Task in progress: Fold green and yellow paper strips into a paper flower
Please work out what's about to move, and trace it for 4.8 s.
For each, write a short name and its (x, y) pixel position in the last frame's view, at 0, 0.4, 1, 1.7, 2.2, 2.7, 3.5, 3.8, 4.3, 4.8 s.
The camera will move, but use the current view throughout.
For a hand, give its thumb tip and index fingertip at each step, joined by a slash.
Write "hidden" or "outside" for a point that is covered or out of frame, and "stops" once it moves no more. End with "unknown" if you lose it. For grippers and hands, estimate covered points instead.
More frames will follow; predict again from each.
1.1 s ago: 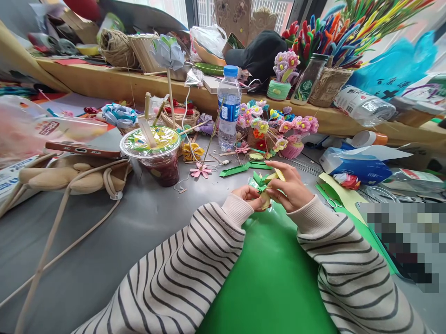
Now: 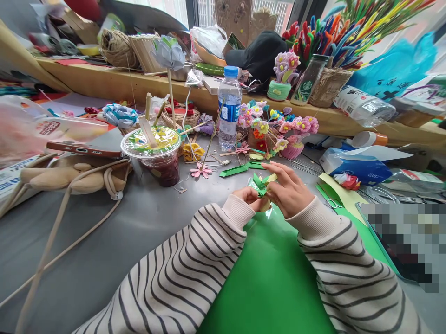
green and yellow paper flower: (263, 186) (263, 188) (263, 186) (263, 175) (264, 176) (264, 177) (260, 178) stops
left hand: (272, 200)/(259, 200) (273, 199)/(260, 200) (272, 197)/(259, 198) (268, 190)/(256, 193) (270, 196)/(253, 176) (260, 188)/(259, 184) (258, 190)/(256, 187) (256, 186)/(254, 185) (259, 186)/(253, 185) (260, 185)/(251, 184)
right hand: (269, 190)/(269, 195) (268, 189)/(270, 192) (268, 186)/(269, 185) (273, 185)/(276, 184) (271, 188)/(272, 187) (271, 189)/(274, 177) (263, 193)/(266, 186) (265, 192)/(268, 185) (263, 195)/(268, 187) (264, 192)/(271, 189)

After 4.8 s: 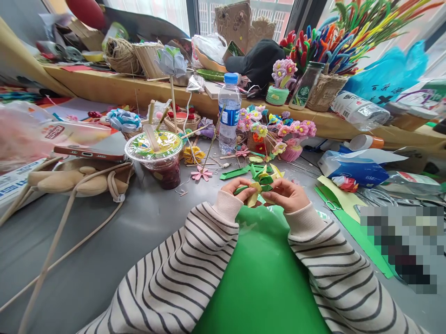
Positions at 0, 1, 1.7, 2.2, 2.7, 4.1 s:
left hand: (259, 188)/(251, 186) (261, 189)/(256, 188) (260, 192)/(247, 160) (263, 205)/(264, 176) (264, 205)/(265, 179) (264, 197)/(256, 174)
right hand: (264, 195)/(270, 192) (263, 196)/(266, 192) (265, 198)/(277, 176) (267, 202)/(265, 181) (267, 203)/(265, 183) (268, 189)/(266, 183)

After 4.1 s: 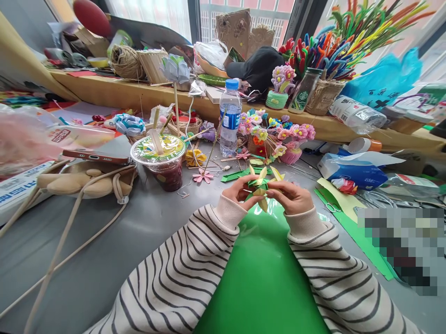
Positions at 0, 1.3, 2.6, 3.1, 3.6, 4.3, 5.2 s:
left hand: (265, 199)/(256, 176) (253, 185)/(247, 174) (249, 182)/(253, 186) (251, 184)/(254, 188) (253, 184)/(250, 185) (263, 196)/(259, 185) (267, 200)/(260, 186)
right hand: (268, 191)/(266, 185) (274, 182)/(270, 183) (269, 192)/(268, 187) (269, 191)/(271, 187) (266, 187)/(267, 184) (268, 187)/(268, 186) (264, 189)/(266, 189)

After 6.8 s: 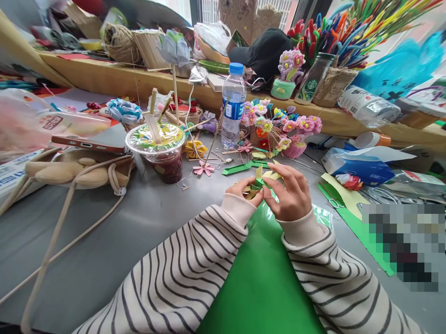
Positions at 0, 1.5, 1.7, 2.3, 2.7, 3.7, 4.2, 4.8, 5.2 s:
green and yellow paper flower: (257, 184) (264, 181) (265, 181) (257, 193) (259, 192) (257, 192) (253, 192) (262, 196) (257, 200)
left hand: (263, 192)/(260, 180) (264, 194)/(264, 178) (262, 195)/(265, 177) (259, 182)/(256, 178) (254, 178)/(251, 177) (254, 177)/(249, 176) (253, 176)/(248, 174) (251, 171)/(254, 176) (257, 180)/(254, 178)
right hand: (266, 188)/(261, 181) (275, 184)/(271, 178) (273, 184)/(270, 177) (269, 190)/(264, 185) (270, 190)/(266, 189) (267, 193)/(264, 191) (266, 199)/(265, 195) (273, 191)/(268, 186) (266, 197)/(261, 193)

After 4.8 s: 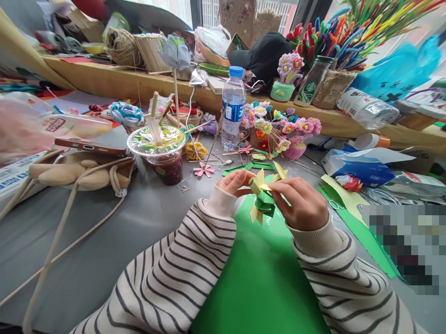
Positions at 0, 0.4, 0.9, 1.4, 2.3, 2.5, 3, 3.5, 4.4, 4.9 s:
green and yellow paper flower: (262, 198) (257, 202) stops
left hand: (250, 173)/(254, 177) (257, 181)/(253, 180) (255, 178)/(250, 181) (259, 181)/(252, 182) (255, 179)/(250, 181) (255, 179)/(250, 182) (255, 178)/(252, 179) (258, 185)/(258, 181) (259, 185)/(258, 182) (256, 181)/(255, 180)
right hand: (272, 192)/(268, 188) (266, 199)/(261, 194) (264, 202)/(258, 197) (265, 201)/(256, 196) (264, 205)/(256, 197) (265, 205)/(256, 198) (267, 199)/(258, 193) (266, 199)/(259, 192) (264, 197)/(260, 191) (268, 204)/(259, 197)

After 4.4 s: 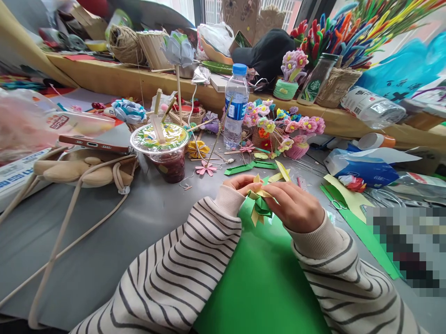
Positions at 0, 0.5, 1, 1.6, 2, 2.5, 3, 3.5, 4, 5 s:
green and yellow paper flower: (260, 201) (258, 200) (257, 200) (257, 201) (255, 198) (257, 201) (256, 201) (255, 198) (271, 176) (269, 176)
left hand: (262, 184)/(261, 181) (259, 180)/(258, 178) (258, 179)/(257, 178) (258, 179)/(256, 178) (256, 178)/(255, 177) (260, 179)/(262, 180) (265, 184)/(260, 184) (259, 179)/(251, 180) (263, 180)/(258, 184) (268, 190)/(261, 188)
right hand: (267, 196)/(263, 190) (271, 203)/(261, 195) (270, 204)/(261, 196) (269, 204)/(260, 195) (268, 201)/(259, 194) (278, 200)/(272, 193) (269, 207)/(267, 203) (262, 206)/(264, 200) (275, 190)/(274, 187) (272, 188)/(274, 189)

